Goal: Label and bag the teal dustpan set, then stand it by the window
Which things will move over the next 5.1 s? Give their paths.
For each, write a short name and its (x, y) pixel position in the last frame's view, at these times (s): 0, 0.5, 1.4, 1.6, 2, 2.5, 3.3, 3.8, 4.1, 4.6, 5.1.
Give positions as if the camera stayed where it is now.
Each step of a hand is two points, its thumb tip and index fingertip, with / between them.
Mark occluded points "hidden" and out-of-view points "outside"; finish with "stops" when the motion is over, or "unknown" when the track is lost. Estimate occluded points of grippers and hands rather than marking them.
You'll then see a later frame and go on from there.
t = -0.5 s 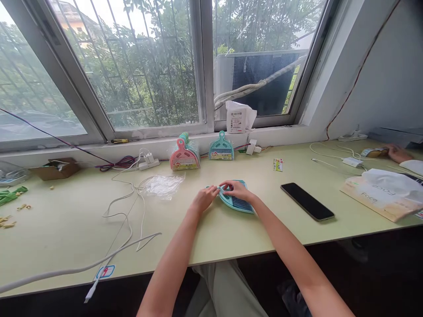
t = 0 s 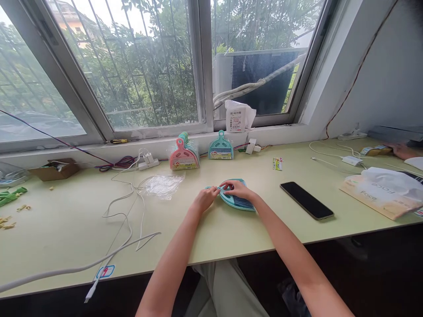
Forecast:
left hand: (212, 194)/(219, 193) (213, 194)/(220, 193) (208, 183)/(213, 174) (207, 182)/(210, 178) (217, 194)/(222, 192) (218, 194)/(222, 193) (217, 194)/(222, 193) (218, 195)/(222, 194) (219, 196)/(222, 194) (218, 196)/(222, 194) (222, 193)/(224, 191)
right hand: (225, 193)/(220, 187) (225, 193)/(220, 187) (226, 187)/(223, 180) (227, 183)/(226, 176) stops

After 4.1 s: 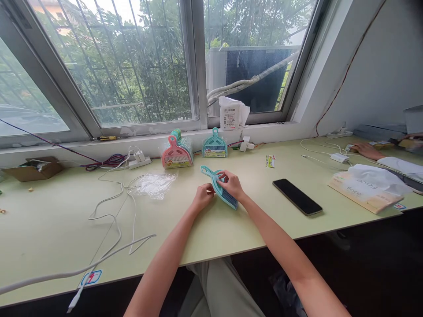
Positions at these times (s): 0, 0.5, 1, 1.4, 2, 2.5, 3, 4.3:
teal dustpan and brush set: (223, 188) (223, 189) (223, 188) (222, 186) (207, 177) (209, 179) (210, 180) (204, 179)
colorful paper label: (270, 161) (270, 161) (270, 161) (270, 161) (270, 161) (270, 161) (238, 169) (225, 183)
left hand: (212, 194)/(215, 193) (211, 194)/(216, 192) (215, 191)/(217, 190) (219, 185)/(220, 179) (202, 180)/(201, 176) (201, 181)/(202, 176) (200, 176)/(204, 177) (194, 175)/(197, 176)
right hand: (219, 181)/(217, 175) (219, 181)/(217, 176) (220, 181)/(218, 175) (220, 177)/(220, 172) (248, 166)/(248, 167) (262, 168)/(267, 165) (244, 177)/(244, 177) (231, 177)/(229, 181)

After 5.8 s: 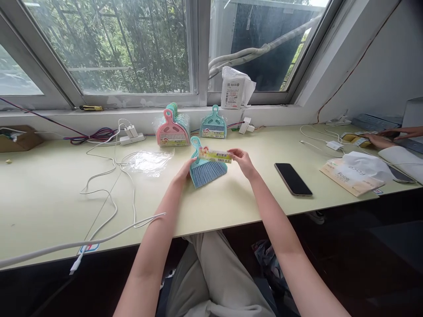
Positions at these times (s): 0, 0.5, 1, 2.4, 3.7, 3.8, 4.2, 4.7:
teal dustpan and brush set: (206, 167) (206, 164) (206, 165) (208, 164) (206, 156) stops
colorful paper label: (215, 155) (212, 166) (210, 172) (214, 171) (212, 162) stops
left hand: (198, 157)/(201, 159) (198, 157)/(203, 160) (203, 165)/(203, 161) (205, 168)/(204, 160) (203, 163)/(200, 155) stops
right hand: (229, 154)/(227, 152) (224, 160)/(222, 160) (219, 164)/(218, 164) (223, 161)/(219, 161) (215, 160)/(213, 158) stops

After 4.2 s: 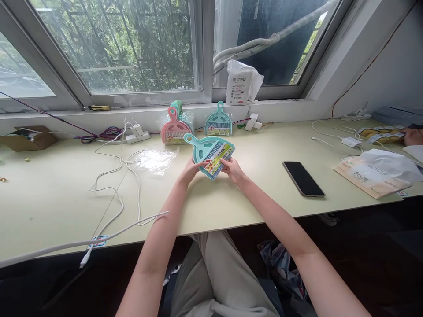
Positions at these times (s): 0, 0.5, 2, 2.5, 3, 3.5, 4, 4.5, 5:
teal dustpan and brush set: (212, 154) (212, 154) (213, 155) (214, 157) (215, 156) (215, 158) (213, 162) (211, 164) (214, 161)
clear plastic bag: (153, 160) (153, 160) (153, 160) (153, 162) (179, 158) (178, 159) (176, 156) (175, 151) (183, 149)
left hand: (208, 163)/(206, 153) (208, 163)/(206, 154) (206, 162)/(208, 158) (178, 163)/(178, 156) (186, 163)/(193, 165) (189, 164)/(190, 159) (182, 163)/(185, 163) (178, 158)/(178, 155) (188, 158)/(189, 154)

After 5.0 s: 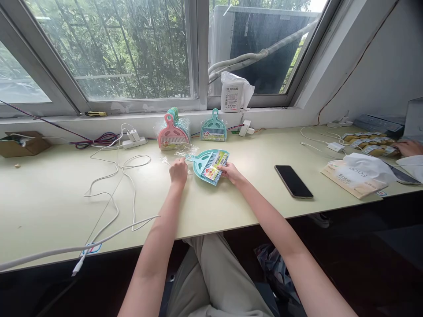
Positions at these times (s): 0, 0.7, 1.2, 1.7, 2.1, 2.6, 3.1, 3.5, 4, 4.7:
teal dustpan and brush set: (210, 166) (209, 163) (207, 161) (212, 154) (213, 154) (217, 155) (210, 163) (211, 162) (213, 156) (211, 158)
colorful paper label: (215, 166) (215, 166) (215, 165) (218, 160) (219, 160) (225, 159) (220, 163) stops
clear plastic bag: (180, 154) (183, 148) (188, 137) (196, 143) (196, 143) (174, 142) (171, 144) (176, 148) (184, 146) (183, 139)
left hand: (184, 163)/(186, 159) (195, 162)/(198, 155) (185, 153)/(183, 148) (203, 160)/(206, 157) (206, 163)/(206, 158) (182, 157)/(179, 150) (179, 158)/(177, 152) (183, 157)/(183, 152) (196, 160)/(200, 160) (184, 153)/(192, 152)
right hand: (216, 167)/(217, 164) (215, 166)/(216, 163) (216, 164)/(215, 161) (219, 161)/(221, 159) (221, 160)/(221, 156) (223, 159)/(225, 158) (221, 165)/(220, 162) (221, 164)/(220, 161) (220, 161)/(221, 159) (219, 161)/(220, 160)

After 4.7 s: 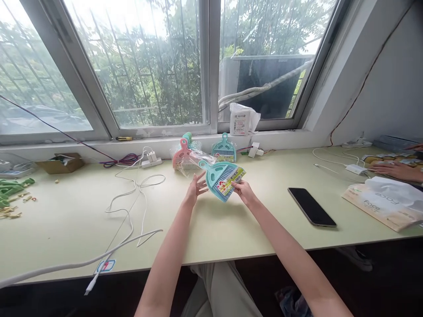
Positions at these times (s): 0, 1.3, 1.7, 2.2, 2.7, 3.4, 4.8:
teal dustpan and brush set: (222, 178) (222, 178) (225, 174) (227, 171) (223, 173) (220, 173) (225, 169)
clear plastic bag: (197, 160) (207, 166) (208, 164) (211, 159) (207, 159) (211, 160) (213, 157)
left hand: (197, 173)/(205, 172) (218, 185)/(220, 182) (220, 184)/(225, 183) (229, 190)/(228, 185) (220, 183)/(214, 170) (222, 190)/(228, 185) (224, 189)/(230, 180)

